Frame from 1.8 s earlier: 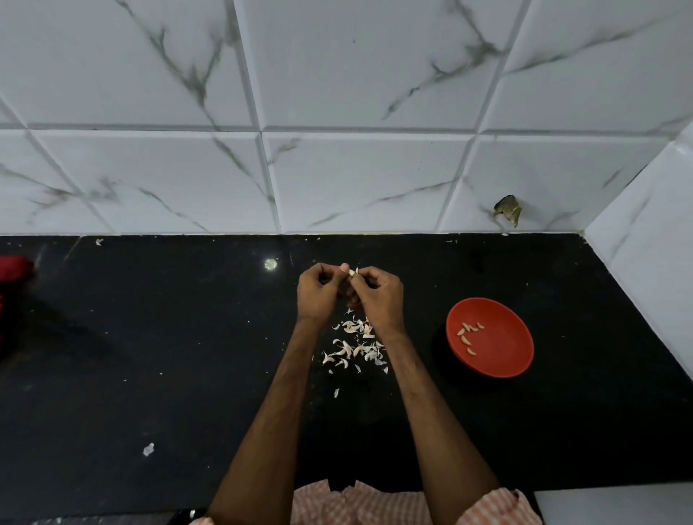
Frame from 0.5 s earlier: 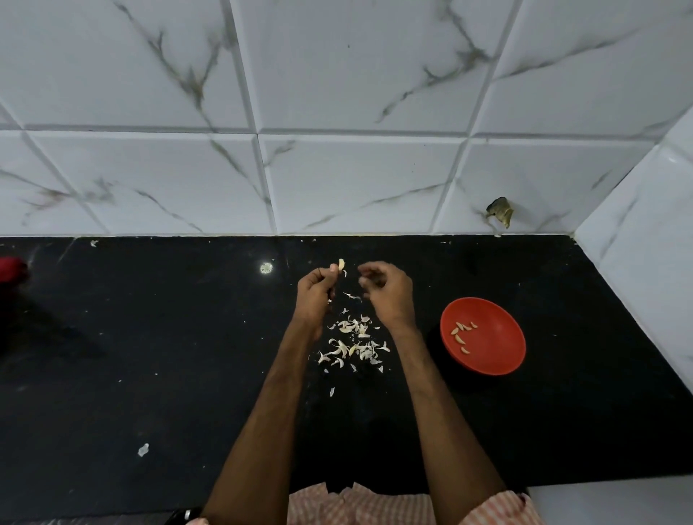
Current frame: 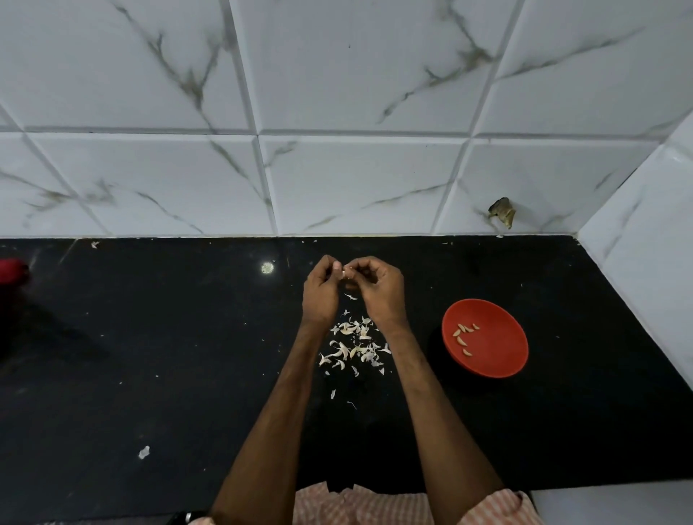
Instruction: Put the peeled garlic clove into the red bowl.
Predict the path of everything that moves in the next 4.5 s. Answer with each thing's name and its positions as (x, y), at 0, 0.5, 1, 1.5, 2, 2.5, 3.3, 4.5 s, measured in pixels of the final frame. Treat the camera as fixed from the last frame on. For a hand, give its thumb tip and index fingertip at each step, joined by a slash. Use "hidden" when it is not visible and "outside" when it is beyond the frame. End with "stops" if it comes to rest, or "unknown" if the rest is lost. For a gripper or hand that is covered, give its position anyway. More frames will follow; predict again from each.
small garlic clove: (344, 270) (354, 262) (360, 271) (359, 272) (366, 274) (366, 272) (359, 275) (396, 286)
left hand: (339, 266)/(340, 279) (327, 252)/(337, 270) (359, 303)/(361, 299) (353, 276)/(357, 275) (363, 278)/(363, 279) (365, 274)/(362, 279) (357, 275)/(355, 283) (355, 282)/(356, 301)
right hand: (345, 272)/(345, 270) (354, 266)/(353, 254) (364, 275)/(362, 266) (363, 275)/(362, 273) (374, 267)/(367, 283) (370, 261)/(375, 286) (356, 262)/(363, 276) (395, 295)/(393, 283)

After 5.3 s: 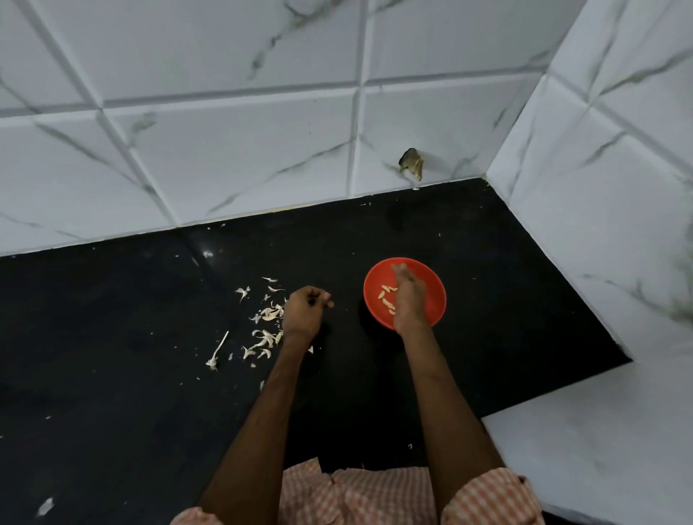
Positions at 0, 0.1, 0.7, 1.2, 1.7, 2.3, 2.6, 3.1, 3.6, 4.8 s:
small garlic clove: (351, 291) (357, 294) (389, 312) stops
small garlic clove: hidden hidden hidden (274, 319) (270, 307) (271, 297) (272, 296) (267, 287) (264, 281) (259, 268)
left hand: (325, 294)/(329, 297) (310, 292)/(314, 299) (247, 325)/(251, 319) (270, 321)/(271, 329) (267, 313)/(264, 327) (271, 301)/(276, 315) (267, 300)/(278, 315) (266, 291)/(273, 305) (263, 287)/(260, 284) (253, 274)/(255, 270)
right hand: (396, 266)/(389, 267) (376, 262)/(368, 261) (280, 341)/(279, 333) (278, 324)/(277, 319) (274, 312)/(271, 307) (277, 305)/(276, 299) (277, 302)/(275, 296) (273, 293)/(269, 289) (271, 286)/(269, 281) (265, 269)/(260, 272)

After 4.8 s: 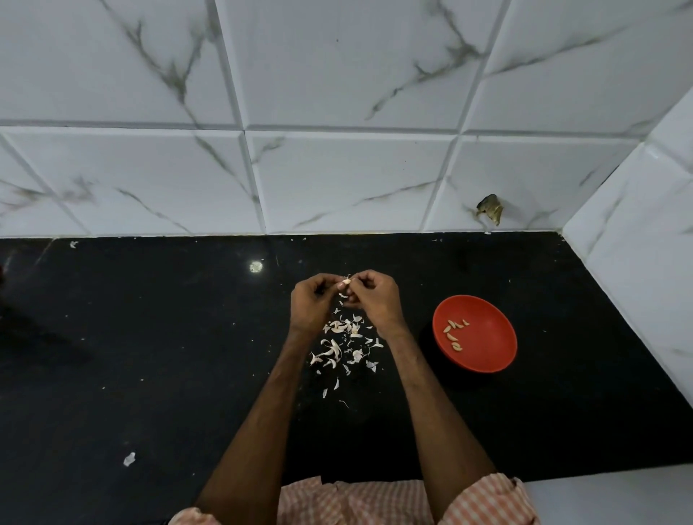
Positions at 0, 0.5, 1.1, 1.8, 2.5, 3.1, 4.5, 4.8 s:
small garlic clove: (346, 281) (340, 268) (340, 277) (336, 275) (344, 275) (342, 279) (341, 276) (341, 272)
left hand: (341, 286)/(343, 282) (339, 276)/(345, 273) (339, 275)/(342, 288) (331, 268)/(340, 294) (337, 278)/(344, 287) stops
right hand: (351, 283)/(349, 285) (349, 281)/(345, 288) (345, 273)/(342, 272) (342, 281)/(337, 278) (352, 280)/(347, 278) stops

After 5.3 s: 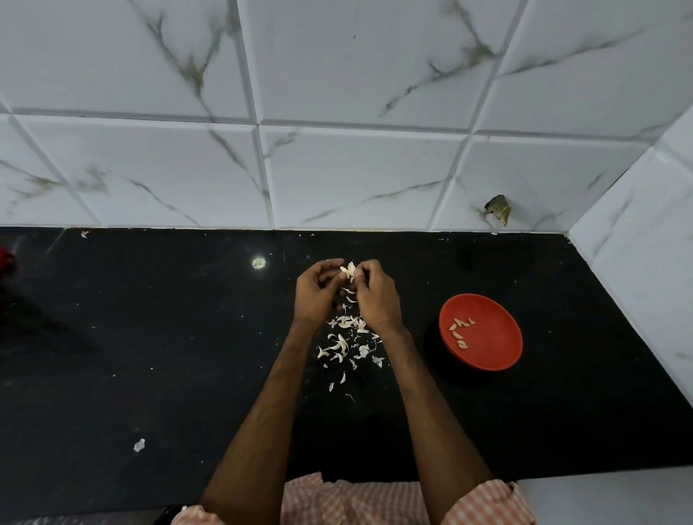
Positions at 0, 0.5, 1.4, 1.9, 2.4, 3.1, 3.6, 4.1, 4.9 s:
small garlic clove: (345, 271) (339, 274) (365, 287) (413, 304) (432, 319) (460, 341) stops
pale garlic clove: hidden hidden hidden hidden hidden hidden (336, 346) (345, 325) (345, 317)
left hand: (344, 277)/(342, 266) (339, 280)/(333, 268) (368, 296)/(358, 275) (406, 305)/(408, 280) (409, 305)/(411, 294) (300, 333)/(307, 339) (335, 351)/(329, 341) (345, 329)/(348, 339) (347, 325)/(347, 340)
right hand: (359, 269)/(356, 274) (359, 291)/(361, 290) (369, 313)/(379, 297) (448, 290)/(409, 280) (506, 316)/(476, 307) (340, 352)/(336, 333) (342, 348)/(342, 346) (346, 327)/(351, 327) (357, 324)/(348, 320)

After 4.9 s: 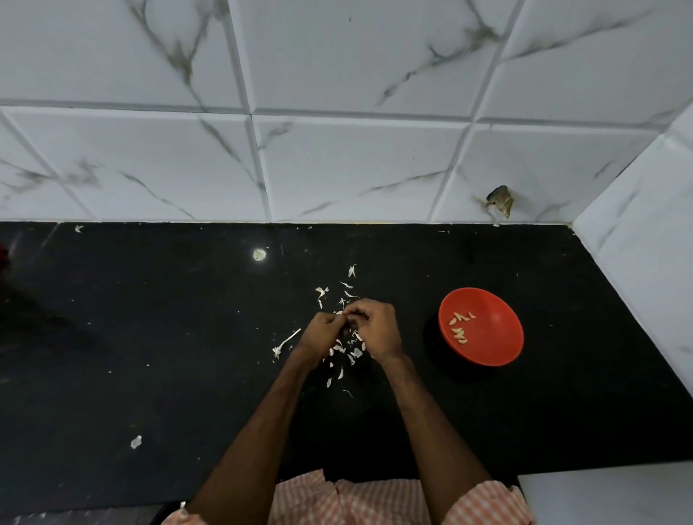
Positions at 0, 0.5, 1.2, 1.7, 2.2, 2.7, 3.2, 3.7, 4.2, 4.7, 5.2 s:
pale garlic clove: (342, 313) (346, 307) (347, 288) (340, 279) (349, 268) (345, 265) (345, 264) (346, 263) (350, 266) (353, 269) (350, 263)
left hand: (345, 320)/(344, 336) (340, 310)/(347, 327) (343, 294)/(342, 309) (336, 284)/(335, 301) (326, 278)/(336, 300) (338, 268)/(341, 265) (339, 265)/(345, 264) (343, 267)/(347, 270) (346, 272)/(351, 275) (353, 273)/(351, 278) (351, 269)/(357, 273)
right hand: (354, 320)/(345, 316) (352, 310)/(349, 304) (349, 289)/(350, 277) (343, 279)/(339, 275) (353, 266)/(345, 266) (349, 265)/(346, 263) (348, 264)/(341, 268) (353, 258)/(348, 261) (353, 271)/(360, 253) (366, 277)/(358, 249) (359, 264)/(372, 236)

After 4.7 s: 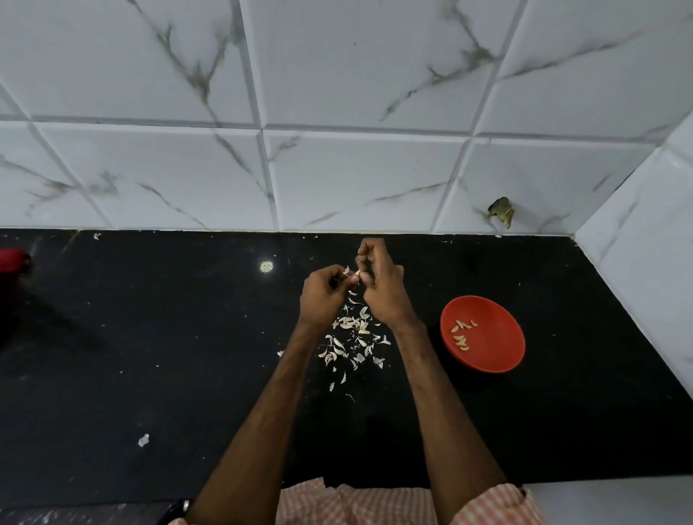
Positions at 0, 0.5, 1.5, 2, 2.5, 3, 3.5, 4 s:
pale garlic clove: (356, 274) (353, 268) (354, 255) (349, 252) (356, 259) stops
left hand: (356, 278)/(354, 283) (354, 274)/(359, 277) (354, 261)/(360, 260) (344, 252)/(357, 258) (348, 255)/(356, 273) (352, 257)/(360, 275) (349, 255)/(357, 272) (351, 253)/(362, 268)
right hand: (369, 282)/(361, 254) (361, 269)/(374, 243) (364, 259)/(370, 247) (375, 250)/(364, 252) (363, 260)/(360, 257) (379, 260)/(369, 257) (367, 260)/(362, 261) (365, 258)/(361, 262)

